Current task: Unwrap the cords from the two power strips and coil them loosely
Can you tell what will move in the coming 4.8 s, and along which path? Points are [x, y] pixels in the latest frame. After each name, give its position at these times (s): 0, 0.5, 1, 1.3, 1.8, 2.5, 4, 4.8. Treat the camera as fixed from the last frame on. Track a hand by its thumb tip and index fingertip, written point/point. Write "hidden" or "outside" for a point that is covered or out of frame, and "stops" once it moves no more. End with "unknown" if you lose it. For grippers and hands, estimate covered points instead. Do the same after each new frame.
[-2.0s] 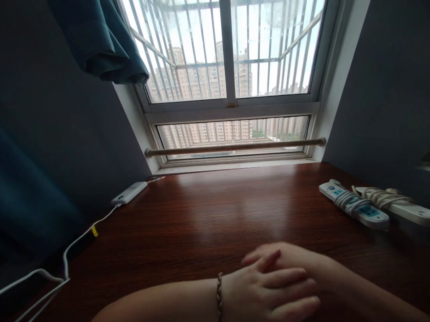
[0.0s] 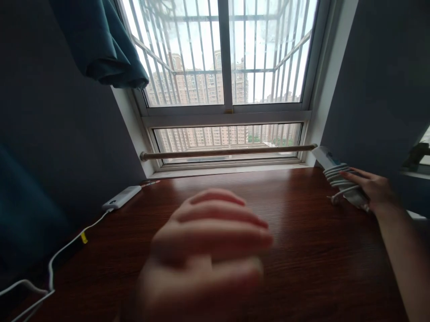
white power strip with blue sockets: [341, 178] [242, 146] [199, 140] [188, 136] [223, 148] [249, 167] [229, 157] [235, 164]
right hand: [340, 173]/[346, 168] [250, 141]/[245, 144] [215, 138]/[230, 135] [228, 160]/[227, 169] [261, 143]/[257, 146] [269, 146]/[265, 147] [238, 157]/[247, 141] [243, 162]/[241, 156]

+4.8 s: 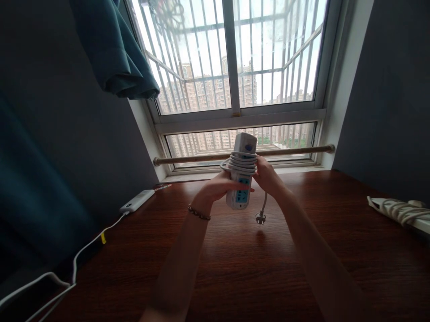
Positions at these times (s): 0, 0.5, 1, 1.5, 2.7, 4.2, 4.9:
white power strip with blue sockets: [242, 171] [243, 173] [238, 171] [239, 173] [240, 185] [248, 211] [251, 212]
left hand: [251, 187]/[254, 170] [248, 185]/[252, 173] [242, 172]/[246, 168] [247, 172]/[248, 171] [242, 165]/[253, 174] [250, 182]/[257, 183] [241, 173]/[242, 157]
right hand: [251, 167]/[249, 161] [254, 175]/[254, 159] [249, 180]/[250, 150] [252, 170]/[254, 150] [257, 169]/[256, 152] [264, 158]/[264, 160] [246, 173]/[251, 172]

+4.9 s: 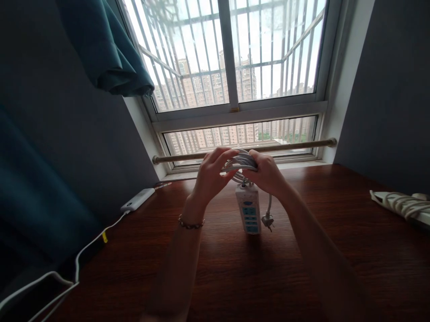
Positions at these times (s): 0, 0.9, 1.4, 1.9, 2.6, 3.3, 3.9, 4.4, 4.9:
white power strip with blue sockets: [249, 209] [223, 213] [229, 201] [231, 218] [231, 219] [233, 222] [236, 219] [242, 207] [245, 202]
left hand: [239, 169]/[239, 153] [184, 147]/[178, 154] [195, 155]/[192, 153] [206, 163]/[207, 159] [211, 163]/[212, 162] [215, 165]/[216, 167] [225, 167]/[221, 163] [236, 166]/[230, 159] [235, 162]/[227, 156]
right hand: [244, 170]/[249, 168] [257, 172]/[260, 172] [281, 142]/[290, 141] [308, 131]/[300, 133] [335, 118]/[320, 127] [248, 164]/[253, 158] [237, 172]/[245, 169] [239, 168]/[244, 171] [238, 161]/[254, 143]

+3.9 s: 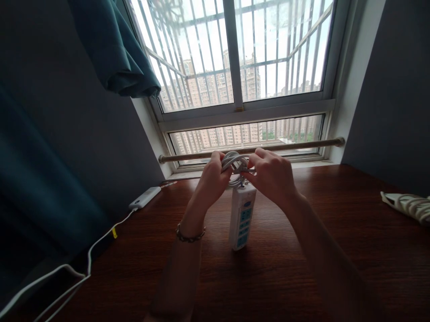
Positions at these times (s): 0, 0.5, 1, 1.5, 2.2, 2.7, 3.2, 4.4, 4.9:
white power strip with blue sockets: [243, 217] [249, 206] [252, 200] [250, 235] [215, 208] [171, 176] [165, 191] [192, 199] [196, 197]
left hand: [231, 166]/[227, 162] [242, 165]/[236, 158] [241, 161]/[233, 155] [236, 165]/[231, 158] [210, 158]/[212, 154] [174, 148]/[175, 148] [173, 159]/[173, 165] [225, 181]/[229, 182] [233, 180]/[234, 176]
right hand: [243, 171]/[251, 168] [245, 167]/[250, 171] [245, 160]/[261, 142] [270, 143]/[246, 144] [277, 132]/[278, 136] [222, 160]/[228, 152] [194, 200]/[203, 202] [264, 186]/[266, 184] [266, 185]/[268, 185]

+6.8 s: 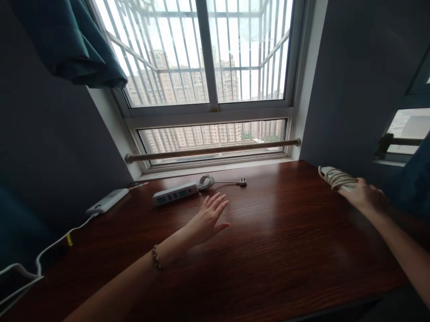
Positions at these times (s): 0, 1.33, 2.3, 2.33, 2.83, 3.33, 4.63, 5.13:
cream power strip: hidden [195, 149] [215, 147] [217, 147] [224, 157] [230, 161] [219, 173] [217, 175]
left hand: [228, 223]/[229, 202] [184, 140]/[204, 144] [202, 146]/[227, 157] [205, 146]/[227, 158] [226, 160]/[229, 163] [239, 175]/[237, 165] [229, 182]/[230, 177] [232, 170]/[233, 172]

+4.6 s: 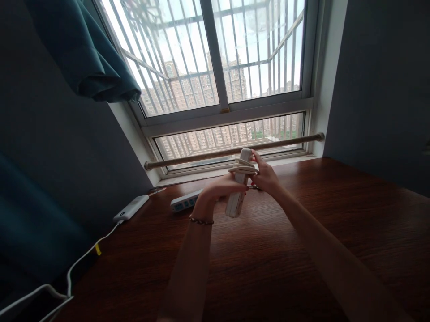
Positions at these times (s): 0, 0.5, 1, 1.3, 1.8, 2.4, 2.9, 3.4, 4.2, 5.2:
cream power strip: [239, 183] [239, 188] [242, 203] [242, 193] [239, 202] [239, 196] [240, 204] [245, 205] [240, 214] [236, 216]
left hand: [250, 190]/[249, 184] [252, 176]/[252, 178] [253, 190]/[251, 185] [251, 184]/[254, 174] [255, 186]/[256, 182] [257, 174]/[240, 162] [259, 183]/[244, 162] unknown
right hand: [250, 174]/[250, 152] [250, 174]/[249, 157] [253, 177]/[246, 168] [255, 175]/[250, 157] [258, 176]/[254, 176] [260, 168]/[258, 169] [259, 170]/[258, 171] [263, 164]/[263, 163] [234, 176]/[233, 163] [245, 159]/[239, 166]

